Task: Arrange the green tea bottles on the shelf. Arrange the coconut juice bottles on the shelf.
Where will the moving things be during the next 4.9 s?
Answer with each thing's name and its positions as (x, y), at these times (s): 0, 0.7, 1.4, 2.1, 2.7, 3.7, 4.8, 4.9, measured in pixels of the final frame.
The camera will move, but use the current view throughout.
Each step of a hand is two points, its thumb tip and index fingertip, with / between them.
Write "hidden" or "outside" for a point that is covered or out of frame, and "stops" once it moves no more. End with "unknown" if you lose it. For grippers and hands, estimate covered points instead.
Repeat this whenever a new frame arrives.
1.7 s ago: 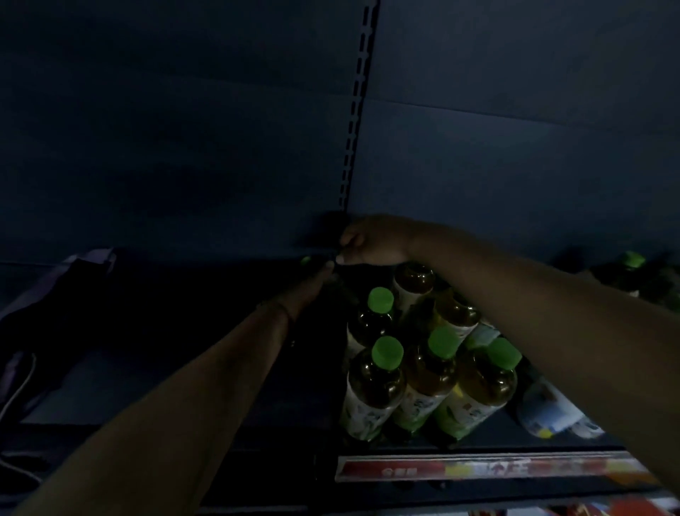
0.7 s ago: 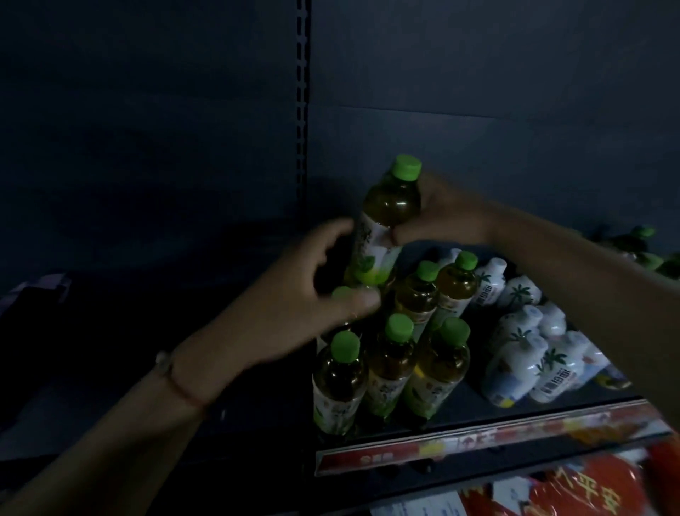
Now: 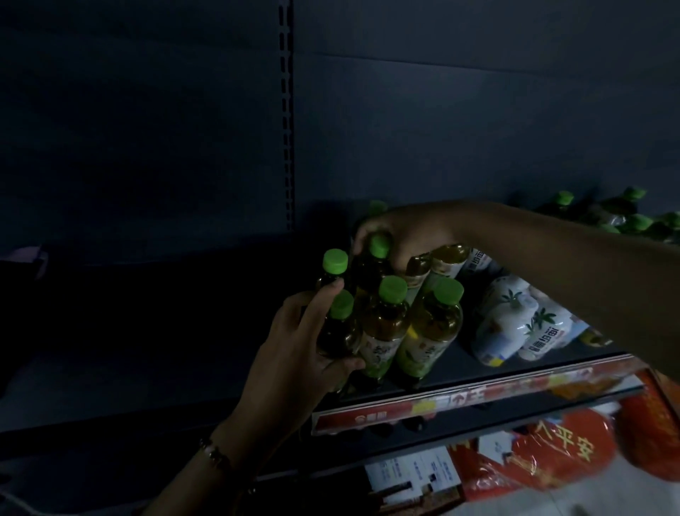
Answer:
green tea bottle with green cap: (331, 279) (331, 279) (331, 279) (338, 267) (329, 267) (329, 279) stops
green tea bottle with green cap: (414, 275) (414, 275) (414, 275) (422, 256) (416, 272) (420, 277) stops
green tea bottle with green cap: (372, 218) (372, 218) (372, 218) (372, 218) (372, 218) (372, 218) (320, 243) (322, 244)
green tea bottle with green cap: (447, 263) (447, 263) (447, 263) (447, 263) (447, 263) (457, 252) (360, 236) (363, 238)
left hand: (363, 366)/(341, 281) (363, 365)/(333, 280) (376, 358)/(331, 276) (408, 339)/(395, 275) (400, 341)/(391, 273) (430, 182)/(413, 149) (332, 229)/(331, 209) (329, 235)/(327, 206)
right hand: (400, 273)/(356, 255) (373, 284)/(366, 254) (437, 319)/(423, 273) (423, 245)/(423, 232) (409, 255)/(410, 252) (466, 238)/(454, 206) (350, 234)/(365, 226) (351, 232)/(369, 230)

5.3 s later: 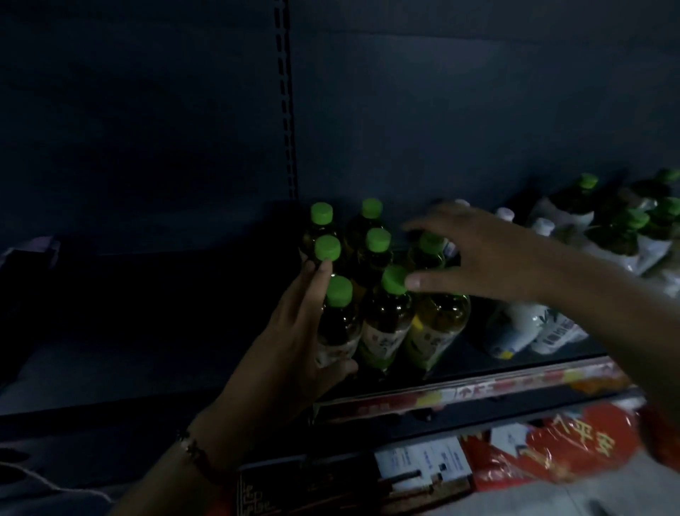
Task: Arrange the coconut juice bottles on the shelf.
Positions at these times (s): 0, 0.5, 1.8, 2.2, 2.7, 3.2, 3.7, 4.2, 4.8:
green tea bottle with green cap: (336, 330) (337, 327) (351, 326) stops
green tea bottle with green cap: (437, 322) (440, 325) (513, 312) stops
white coconut juice bottle: (555, 331) hidden (569, 323) stops
white coconut juice bottle: (521, 276) (521, 276) (521, 276) (521, 276) (521, 276) (521, 276) (541, 276) (526, 268) (557, 280)
white coconut juice bottle: (557, 270) (557, 270) (557, 270) (557, 270) (557, 270) (557, 270) (562, 271) (543, 254) (538, 269)
left hand: (360, 367)/(330, 259) (364, 352)/(328, 255) (540, 341)/(533, 281) (550, 335)/(534, 271) (542, 335)/(539, 282) (546, 337)/(541, 279) (549, 267)/(547, 268) (519, 248)/(501, 255) (522, 265)/(515, 243)
right hand: (410, 284)/(395, 224) (434, 319)/(415, 264) (579, 307)/(567, 284) (614, 276)/(603, 250) (616, 302)/(597, 284) (614, 305)/(590, 282) (572, 271)/(568, 260) (553, 229)/(539, 223) (540, 267)/(527, 262)

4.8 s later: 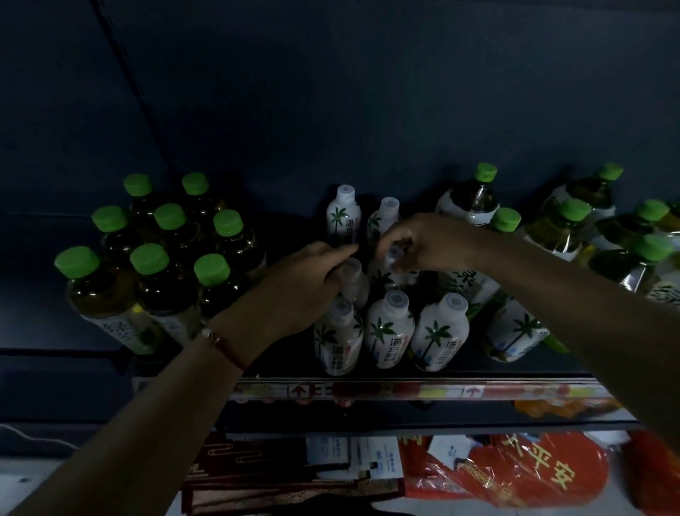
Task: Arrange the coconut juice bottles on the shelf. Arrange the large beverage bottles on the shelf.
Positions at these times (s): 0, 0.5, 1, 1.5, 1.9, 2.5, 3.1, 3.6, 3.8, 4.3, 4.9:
white coconut juice bottle: (389, 330) (389, 330) (389, 330) (389, 330) (389, 330) (389, 330) (380, 336) (379, 337) (378, 336) (378, 333) (375, 328)
white coconut juice bottle: (440, 333) (440, 333) (440, 333) (440, 333) (443, 334) (436, 338) (424, 331) stops
white coconut juice bottle: (348, 283) (332, 276) stops
white coconut juice bottle: (391, 271) (391, 271) (391, 271) (375, 282) stops
white coconut juice bottle: (516, 327) (516, 327) (516, 327) (516, 327) (516, 327) (516, 327) (517, 329) (512, 300) (501, 239) (417, 278) (417, 278)
left hand: (349, 264)/(359, 239) (359, 351)/(358, 281) (356, 353)/(354, 278) (352, 352)/(341, 281) (344, 355)/(335, 287) (345, 357)/(329, 276) (370, 358)/(374, 293) (377, 356)/(375, 292) (373, 360)/(375, 294) (375, 352)/(374, 289) (341, 338)/(338, 277)
right hand: (393, 269)/(377, 262) (414, 269)/(401, 246) (422, 299)/(414, 263) (380, 283)/(370, 267) (437, 335)/(428, 273) (400, 332)/(408, 270) (485, 307)/(492, 271) (539, 273)/(536, 244) (518, 209)/(527, 181) (415, 278)/(432, 273) (338, 211)/(338, 207)

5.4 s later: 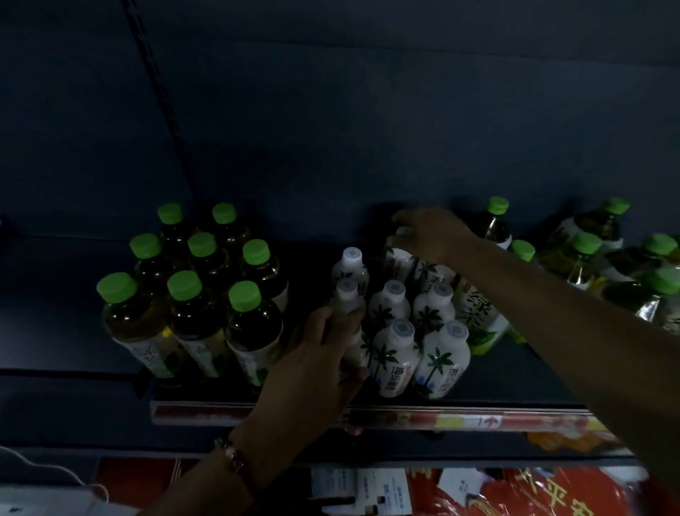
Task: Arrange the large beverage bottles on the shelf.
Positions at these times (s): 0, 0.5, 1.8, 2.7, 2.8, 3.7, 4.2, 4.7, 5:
white coconut juice bottle: (401, 253) (391, 268) stops
large green tea bottle with white label: (489, 303) (489, 303) (518, 336) (529, 339) (529, 340) (505, 331) (501, 343) stops
large green tea bottle with white label: (632, 303) (632, 303) (632, 303) (637, 352) (631, 351) (619, 343) (599, 344) stops
large green tea bottle with white label: outside outside outside outside outside (666, 343) (678, 348) (668, 346) (668, 346)
large green tea bottle with white label: (565, 266) (565, 266) (565, 266) (565, 266) (565, 266) (565, 266) (565, 266) (536, 273) (513, 276)
large green tea bottle with white label: (635, 263) (635, 263) (635, 263) (635, 263) (635, 263) (635, 263) (635, 263) (627, 271) (590, 271)
left hand: (366, 365)/(362, 303) (396, 370)/(397, 298) (535, 358)/(518, 272) (595, 351)/(566, 286) (592, 348)/(574, 287) (640, 360)/(636, 284) outside/(671, 216) (554, 256)/(552, 246) (531, 256)/(536, 231)
right hand: (388, 240)/(392, 227) (407, 258)/(401, 229) (522, 314)/(510, 291) (618, 316)/(621, 292) (617, 321)/(615, 289) outside outside (637, 250)/(629, 243) (602, 251)/(585, 235)

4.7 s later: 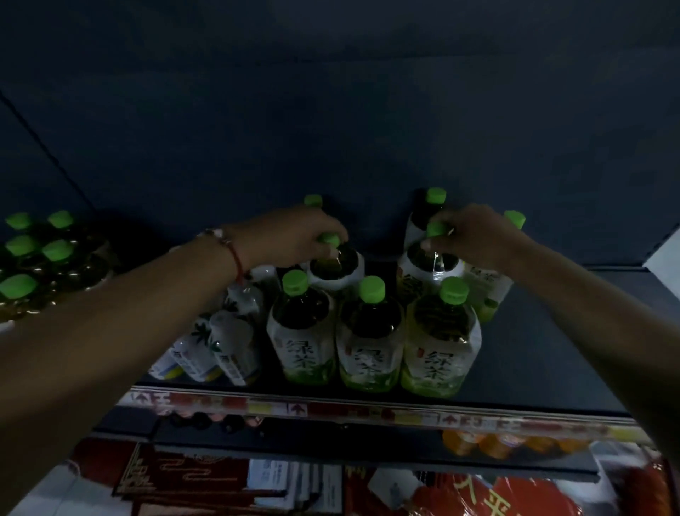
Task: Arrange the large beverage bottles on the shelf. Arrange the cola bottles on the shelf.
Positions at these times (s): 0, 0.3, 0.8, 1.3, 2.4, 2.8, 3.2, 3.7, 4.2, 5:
large green tea bottle with white label: (335, 268) (310, 271) (298, 262) stops
large green tea bottle with white label: (428, 266) (391, 266) (369, 268) (358, 266) (361, 270) stops
large green tea bottle with white label: (314, 218) (314, 218) (314, 218) (314, 218) (314, 218) (318, 231) (365, 187) (435, 239) (421, 279) (423, 272)
left hand: (336, 251)/(347, 242) (311, 252)/(328, 228) (319, 352)/(291, 260) (316, 344)/(304, 286) (318, 340)/(297, 276) (316, 341)/(297, 274) (321, 288)/(293, 218) (377, 330)/(382, 251) (381, 332)/(372, 274) (407, 337)/(390, 248)
right hand: (425, 244)/(431, 237) (388, 246)/(387, 231) (360, 251)/(359, 232) (358, 331)/(336, 267) (340, 260)/(344, 251) (308, 218)/(319, 206) (369, 140)/(381, 132) (430, 198)/(441, 193) (425, 248)/(424, 243) (498, 247)/(513, 197)

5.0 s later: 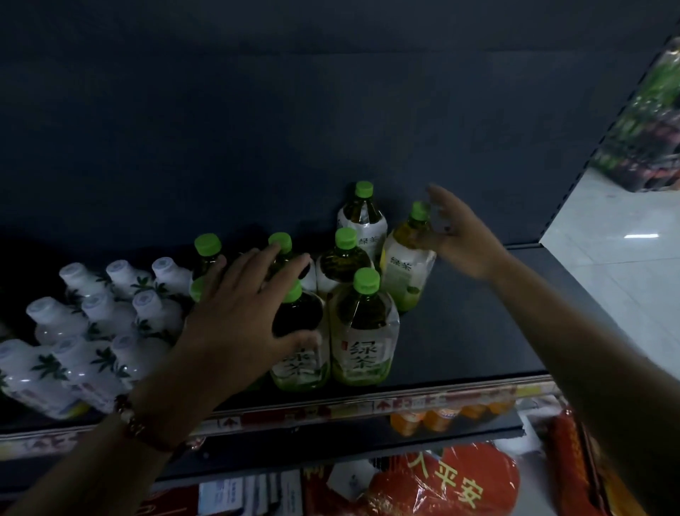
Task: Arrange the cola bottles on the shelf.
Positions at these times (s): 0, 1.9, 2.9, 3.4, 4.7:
large green tea bottle with white label: (361, 218) (349, 216) (290, 231) stops
large yellowish tea bottle with green cap: (406, 259) (223, 231) (213, 230) (213, 233) (285, 289)
left hand: (321, 332)/(302, 244) (194, 219)/(214, 228) (210, 224)/(235, 233) (200, 228)/(227, 229) outside/(396, 504)
right hand: (408, 235)/(418, 187) (292, 176)/(321, 173) (219, 217)/(224, 191) (222, 222)/(226, 210) outside/(478, 495)

